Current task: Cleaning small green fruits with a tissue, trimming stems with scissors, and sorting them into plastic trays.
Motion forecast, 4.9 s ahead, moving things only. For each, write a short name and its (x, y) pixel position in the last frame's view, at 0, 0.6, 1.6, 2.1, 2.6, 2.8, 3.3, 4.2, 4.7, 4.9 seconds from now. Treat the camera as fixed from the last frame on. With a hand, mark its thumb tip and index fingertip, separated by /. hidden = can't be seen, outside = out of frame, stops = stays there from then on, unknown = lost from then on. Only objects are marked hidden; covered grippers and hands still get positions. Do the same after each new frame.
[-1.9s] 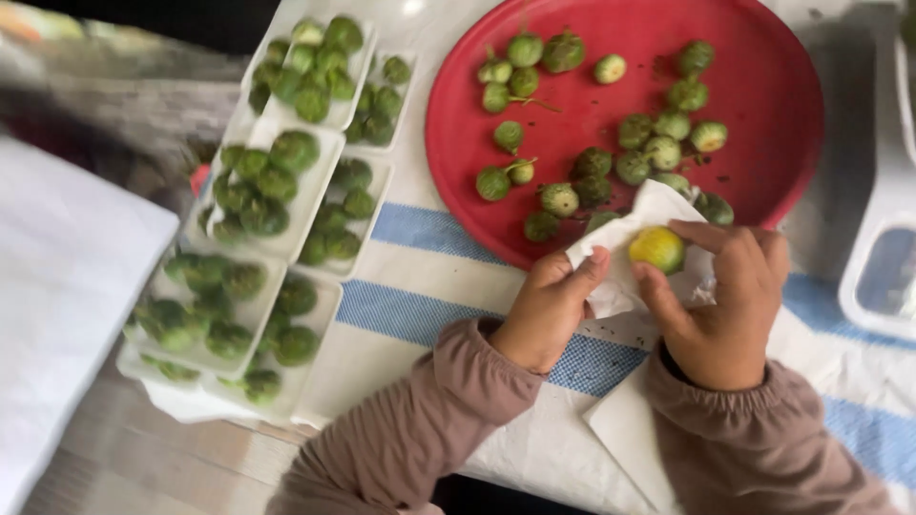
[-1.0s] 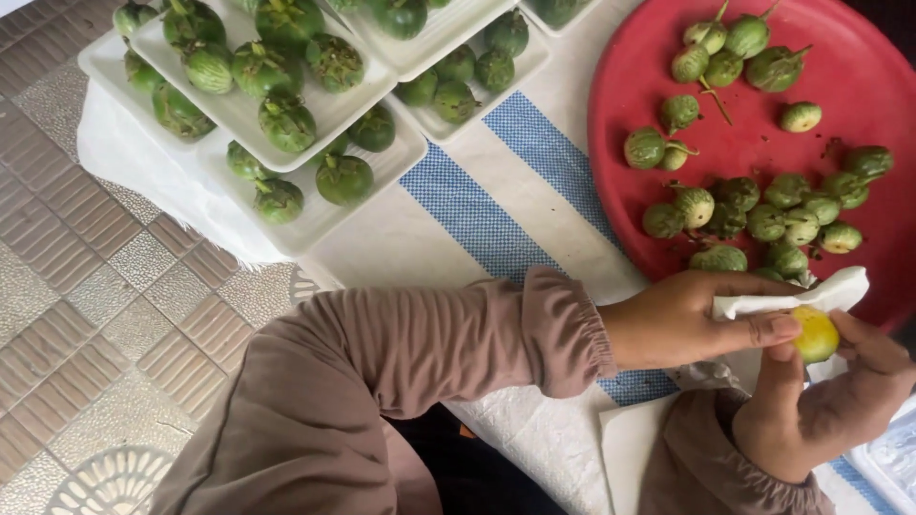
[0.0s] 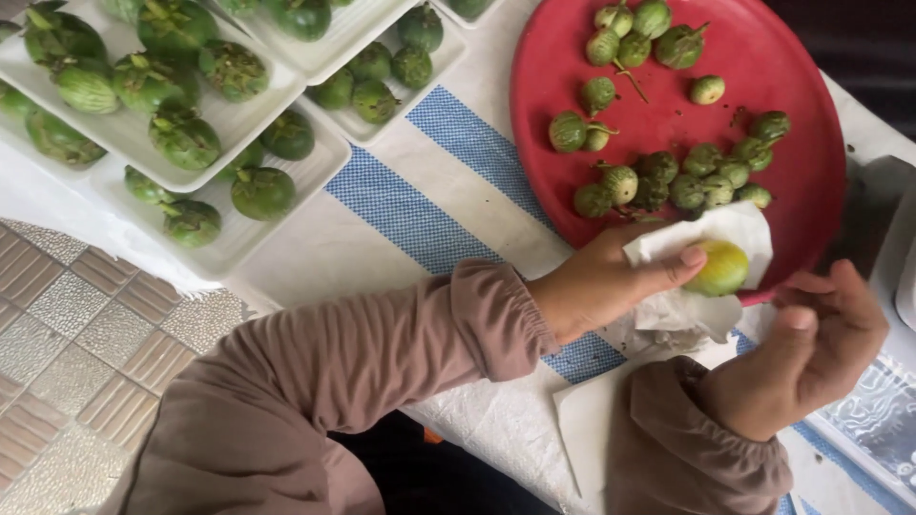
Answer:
yellow-green round fruit: (717, 267) (724, 283) (762, 277) (697, 287) (693, 296) (736, 287) (705, 287) (688, 271) (701, 255) (713, 273)
crumpled white tissue: (697, 263) (688, 270) (686, 293) (676, 277) (674, 282) (672, 286) (678, 277) (687, 280) (708, 276) (717, 287)
left hand: (705, 253)/(717, 237) (694, 258)/(706, 269) (674, 250)/(683, 269) (672, 248)/(684, 264) (659, 246)/(669, 263) (663, 250)/(671, 267) (690, 250)/(701, 268) (732, 281)/(715, 254) (726, 266)/(717, 219) (716, 297)/(704, 218)
right hand: (803, 309)/(838, 273) (702, 294)/(760, 279) (732, 283)/(802, 277) (669, 303)/(733, 276) (669, 307)/(718, 271) (702, 289)/(757, 264) (686, 298)/(738, 274) (672, 293)/(725, 265) (714, 308)/(772, 254) (719, 308)/(757, 261)

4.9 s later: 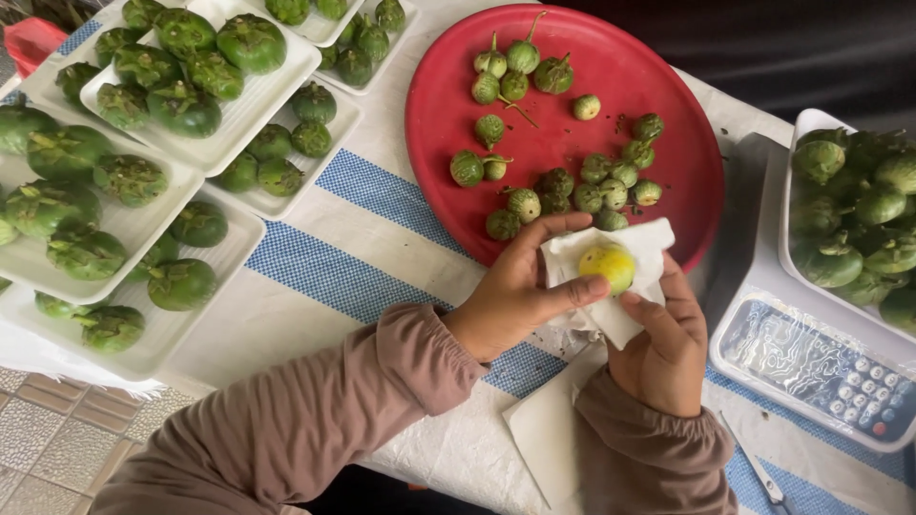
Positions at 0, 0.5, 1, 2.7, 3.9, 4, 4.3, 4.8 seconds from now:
yellow-green round fruit: (607, 267) (610, 260) (605, 267) (646, 276) (611, 271) (611, 274) (617, 285) (598, 281)
crumpled white tissue: (613, 279) (626, 274) (622, 273) (637, 286) (618, 285) (620, 287) (623, 280) (607, 273)
left hand: (605, 290)/(588, 221) (601, 275)/(590, 245) (605, 292)/(591, 237) outside (610, 306)/(591, 247) (614, 305)/(597, 246) (612, 300)/(619, 253) (620, 318)/(603, 204)
right hand: (622, 297)/(644, 249) (661, 295)/(657, 278) (641, 286)/(649, 276) (680, 290)/(680, 272) (632, 282)/(638, 272) (632, 282)/(637, 275) (641, 285)/(633, 253) (623, 295)/(624, 263)

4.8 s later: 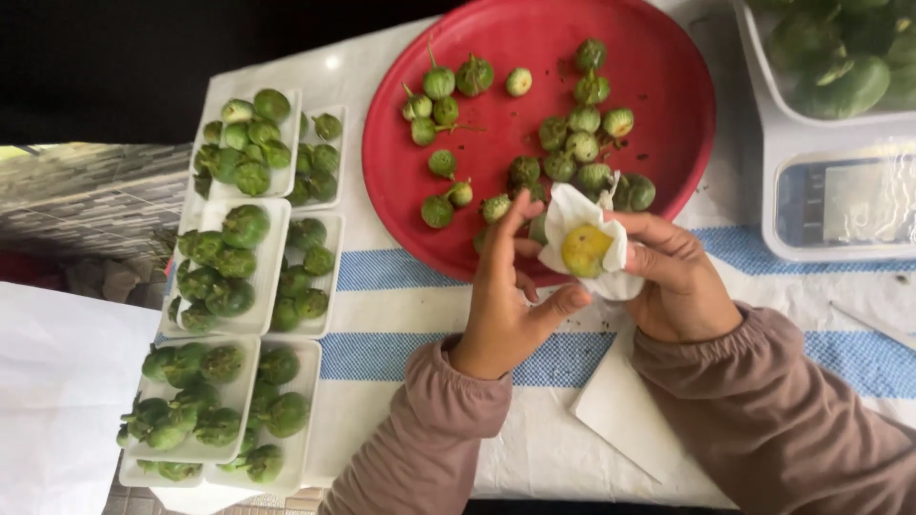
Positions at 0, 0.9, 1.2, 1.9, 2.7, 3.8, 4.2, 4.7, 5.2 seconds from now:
yellow-green round fruit: (585, 250) (586, 265) (584, 249) (577, 255) (588, 269) (576, 263) (606, 285) (572, 264) (563, 298)
crumpled white tissue: (590, 239) (604, 240) (602, 231) (607, 224) (633, 227) (623, 250) (636, 223) (666, 229) (653, 227)
left hand: (589, 294)/(526, 196) (575, 277)/(567, 235) (597, 297)/(555, 232) (542, 262)/(566, 225) (581, 290)/(579, 239) (589, 283)/(567, 236) (614, 311)/(597, 254) (582, 297)/(560, 234) (565, 333)/(565, 259)
right hand: (614, 253)/(604, 219) (604, 253)/(595, 211) (608, 252)/(609, 220) (606, 256)/(584, 233) (618, 252)/(609, 223) (595, 269)/(622, 258) (610, 238)/(633, 231) (671, 217)/(634, 220) (650, 221)/(628, 187)

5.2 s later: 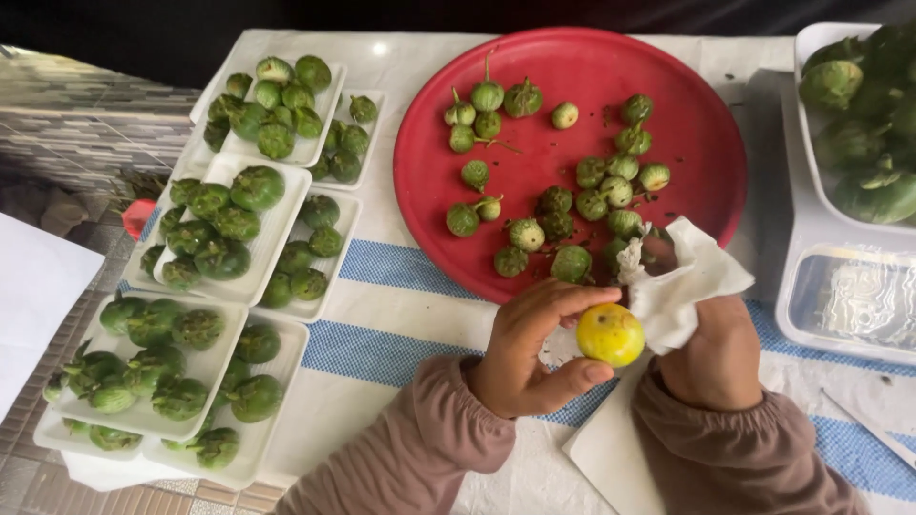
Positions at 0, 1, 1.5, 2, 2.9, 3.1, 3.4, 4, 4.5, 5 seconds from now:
yellow-green round fruit: (610, 335) (610, 304) (608, 305) (611, 294) (598, 289) (598, 281) (602, 292) (615, 306) outside outside
crumpled white tissue: (684, 283) (634, 284) (622, 270) (628, 262) (628, 282) (644, 282) (630, 283) (649, 314) outside outside
left hand: (610, 370)/(614, 297) (623, 332)/(610, 282) (618, 326)/(610, 278) (605, 315)/(613, 267) (608, 319)/(596, 260) (587, 303)/(597, 250) (601, 322)/(599, 260) (616, 335)/(617, 282) (624, 368)/(641, 331) (598, 337)/(622, 325)
right hand: (685, 277)/(664, 240) (647, 295)/(644, 284) (632, 305)/(636, 287) (633, 307)/(644, 292) (614, 319)/(632, 274) (650, 301)/(641, 269) (611, 319)/(625, 280) (610, 322)/(617, 278) outside outside

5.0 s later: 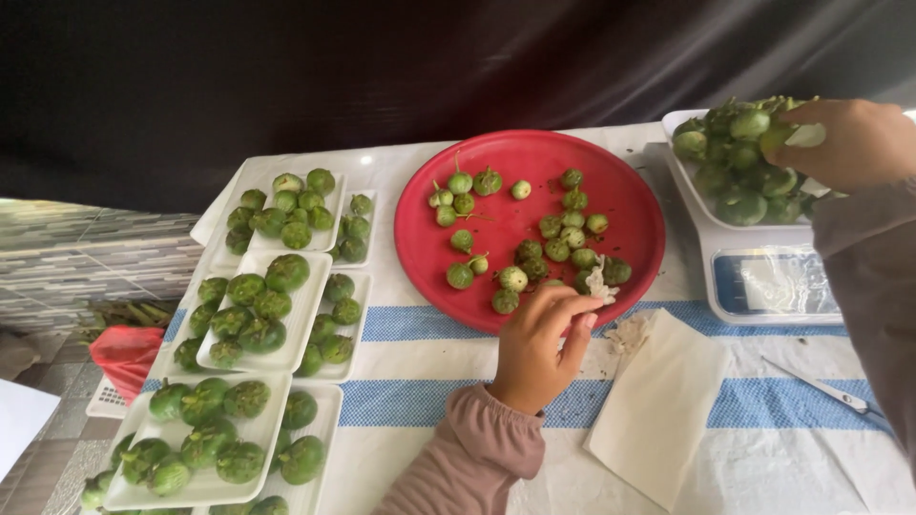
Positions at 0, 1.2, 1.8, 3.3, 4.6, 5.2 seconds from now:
crumpled white tissue: (806, 137) (556, 272) (618, 286) (600, 279) (595, 291) (594, 287)
green striped round fruit: (552, 288) (548, 293) (583, 280) (570, 284) (580, 297) (588, 298)
left hand: (585, 313)/(599, 301) (655, 398)/(642, 381) (547, 294)/(551, 290) (587, 307)/(556, 266) (604, 318)/(565, 274) (604, 316)/(576, 270)
right hand: (768, 147)/(784, 119) (541, 298)/(564, 276) (588, 309)/(593, 258) (612, 296)/(614, 284) (605, 294)/(597, 279) (606, 290)/(596, 275)

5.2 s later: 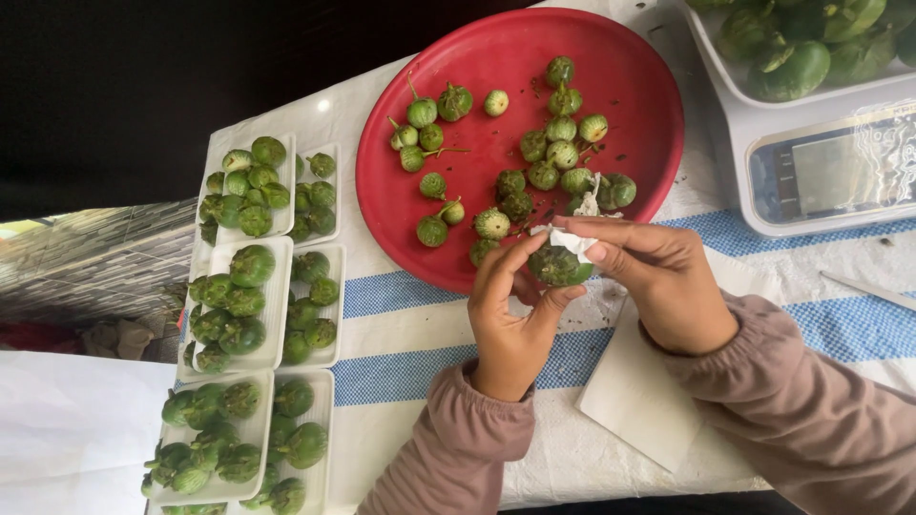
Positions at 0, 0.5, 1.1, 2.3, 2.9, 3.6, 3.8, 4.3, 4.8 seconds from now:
crumpled white tissue: (570, 242) (583, 234) (578, 242) (610, 238) (615, 286) (531, 237) (536, 240) (541, 231) (545, 237)
green striped round fruit: (560, 260) (571, 256) (568, 256) (579, 244) (580, 267) (580, 226) (568, 245) (572, 238) (573, 231)
left hand: (581, 281)/(537, 230) (583, 277)/(530, 222) (593, 280)/(543, 226) (592, 291)/(538, 224) (596, 302)/(581, 268) (541, 259)/(527, 224) (547, 257)/(535, 235) (536, 256)/(539, 234) (547, 257)/(535, 235)
right hand: (585, 244)/(572, 225) (597, 231)/(587, 218) (587, 242)/(579, 235) (597, 244)/(581, 201) (610, 239)/(587, 231) (574, 264)/(592, 193) (571, 278)/(576, 216) (575, 260)/(578, 205) (572, 261)/(583, 205)

